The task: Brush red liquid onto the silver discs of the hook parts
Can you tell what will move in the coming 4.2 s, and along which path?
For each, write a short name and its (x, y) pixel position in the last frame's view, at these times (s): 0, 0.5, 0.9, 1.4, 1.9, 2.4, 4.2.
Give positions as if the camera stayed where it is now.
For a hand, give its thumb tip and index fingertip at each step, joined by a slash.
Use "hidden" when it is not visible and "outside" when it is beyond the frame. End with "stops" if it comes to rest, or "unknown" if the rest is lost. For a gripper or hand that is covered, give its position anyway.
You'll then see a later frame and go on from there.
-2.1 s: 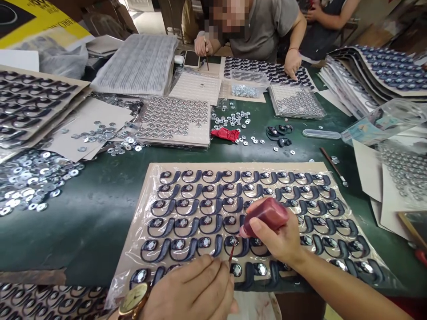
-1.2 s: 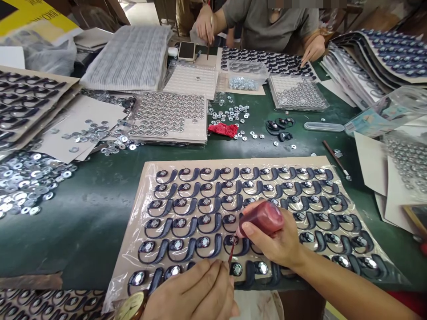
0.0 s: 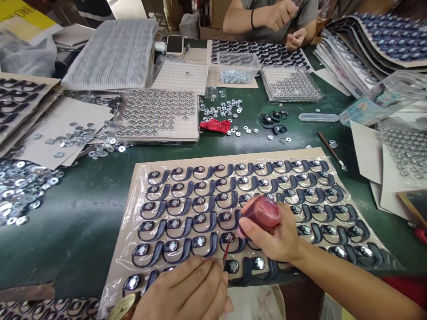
red squeeze bottle: (260, 214) (258, 219) (307, 221) (275, 264) (268, 265) (272, 254) (282, 262)
thin paint brush: (225, 256) (198, 279) (203, 295) (228, 296) (230, 298) (230, 297) (225, 302)
left hand: (224, 300)/(229, 283) (207, 274)/(221, 266) (215, 294)/(227, 288) outside outside outside outside
right hand: (242, 221)/(241, 219) (240, 235)/(239, 221) (313, 251)/(283, 214) (256, 274)/(256, 258) (248, 274)/(247, 260) (252, 258)/(250, 246) (261, 273)/(259, 258)

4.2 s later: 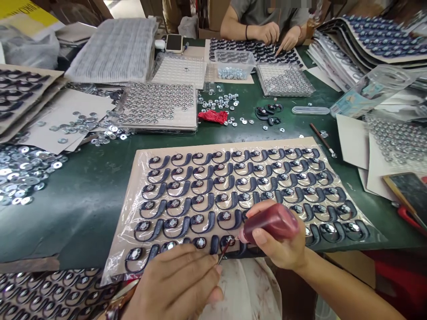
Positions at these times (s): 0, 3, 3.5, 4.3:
red squeeze bottle: (270, 224) (277, 122) (281, 121) (282, 120)
left hand: (217, 290)/(223, 278) (158, 205)/(178, 192) (219, 118)/(217, 112) (221, 117)/(219, 109)
right hand: (252, 235)/(251, 221) (287, 106)/(272, 120) (288, 109)/(272, 120) (285, 110)/(272, 121)

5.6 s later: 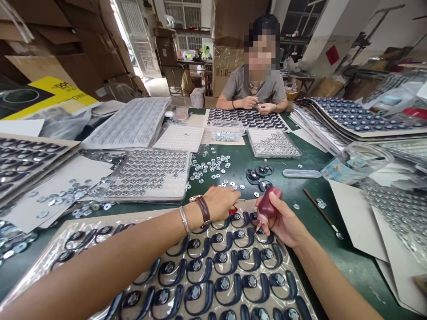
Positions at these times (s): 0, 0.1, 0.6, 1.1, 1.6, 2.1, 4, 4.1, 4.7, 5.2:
red squeeze bottle: (268, 204) (267, 204) (265, 206) (264, 210) (284, 203) outside hidden (327, 314) (295, 243) (197, 306)
red rag: (232, 211) (231, 211) (225, 186) (214, 188) (198, 195) outside outside (203, 238) (210, 180) (210, 180)
left hand: (235, 209)/(235, 200) (236, 211)/(235, 201) (224, 191)/(223, 181) (235, 212)/(237, 202) (188, 194)/(187, 192) outside unknown
right hand: (268, 195)/(259, 206) (268, 195)/(258, 206) (267, 196)/(257, 207) (265, 198)/(256, 209) (297, 188)/(279, 195) outside unknown

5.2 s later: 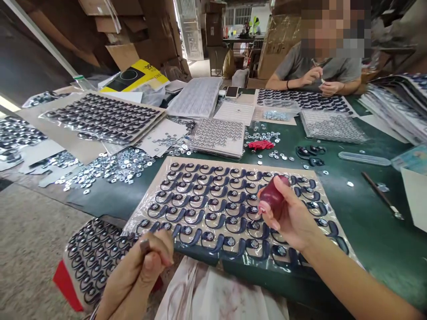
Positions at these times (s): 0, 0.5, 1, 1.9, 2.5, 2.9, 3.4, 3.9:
red squeeze bottle: (272, 194) (259, 197) (263, 200) (251, 221) (251, 217) (253, 216) stops
thin paint brush: (145, 248) (162, 274) (225, 251) (226, 253) (226, 252) (226, 252) (226, 251) (224, 248)
left hand: (156, 254)/(172, 258) (160, 275)/(181, 277) (216, 291)/(225, 268) (230, 286)/(229, 269) (228, 287)/(227, 270) (227, 286)/(226, 269) (227, 283)/(227, 268) (222, 274)/(226, 264)
right hand: (275, 180)/(263, 197) (264, 181)/(251, 198) (263, 191)/(251, 205) (235, 230)/(237, 223) (236, 226)/(236, 219) (238, 221)/(239, 219) (240, 217)/(241, 218) (242, 217)/(243, 219)

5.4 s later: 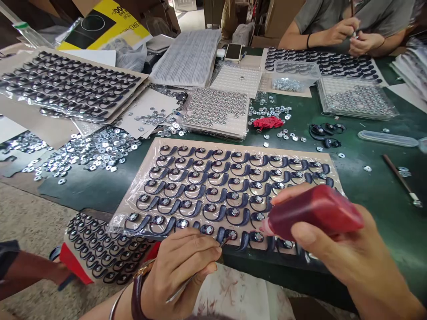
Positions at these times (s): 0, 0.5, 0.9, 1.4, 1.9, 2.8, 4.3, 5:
red squeeze bottle: (312, 214) (269, 182) (257, 191) (260, 187) (261, 186) (260, 191) (255, 175) (259, 171)
thin paint brush: (200, 268) (226, 226) (229, 220) (229, 220) (229, 219) (207, 227) (229, 198) (229, 199)
left hand: (207, 264)/(222, 256) (224, 253)/(230, 237) (229, 250)/(234, 237) (230, 250)/(234, 238) (230, 248)/(233, 237) (213, 227)/(227, 220) (230, 222)/(235, 213) (229, 223)/(234, 213)
right hand: (286, 226)/(280, 213) (251, 188)/(251, 185) (240, 198)/(241, 192) (244, 192)/(245, 190) (245, 190)/(246, 189) (243, 197)/(245, 194) (240, 181)/(242, 176) (245, 175)/(246, 173)

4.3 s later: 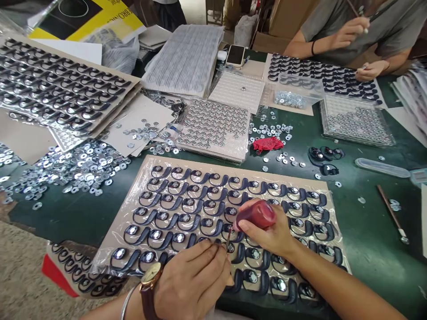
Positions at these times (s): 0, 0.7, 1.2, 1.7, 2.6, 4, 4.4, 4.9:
red squeeze bottle: (256, 216) (260, 212) (261, 213) (259, 214) (255, 212) (258, 197) (261, 195) (263, 194)
thin paint brush: (228, 243) (227, 244) (227, 244) (214, 255) (225, 245) (228, 226) stops
left hand: (228, 279)/(233, 263) (227, 277)/(232, 263) (225, 277)/(232, 262) (215, 263)/(227, 252) (222, 280)/(230, 263) (230, 255)/(234, 241) stops
right hand: (239, 224)/(241, 214) (245, 217)/(246, 211) (246, 217)/(247, 214) (245, 219)/(244, 217) (242, 219)/(242, 212) (243, 202)/(244, 196) (248, 197)/(247, 195) (249, 196)/(249, 195)

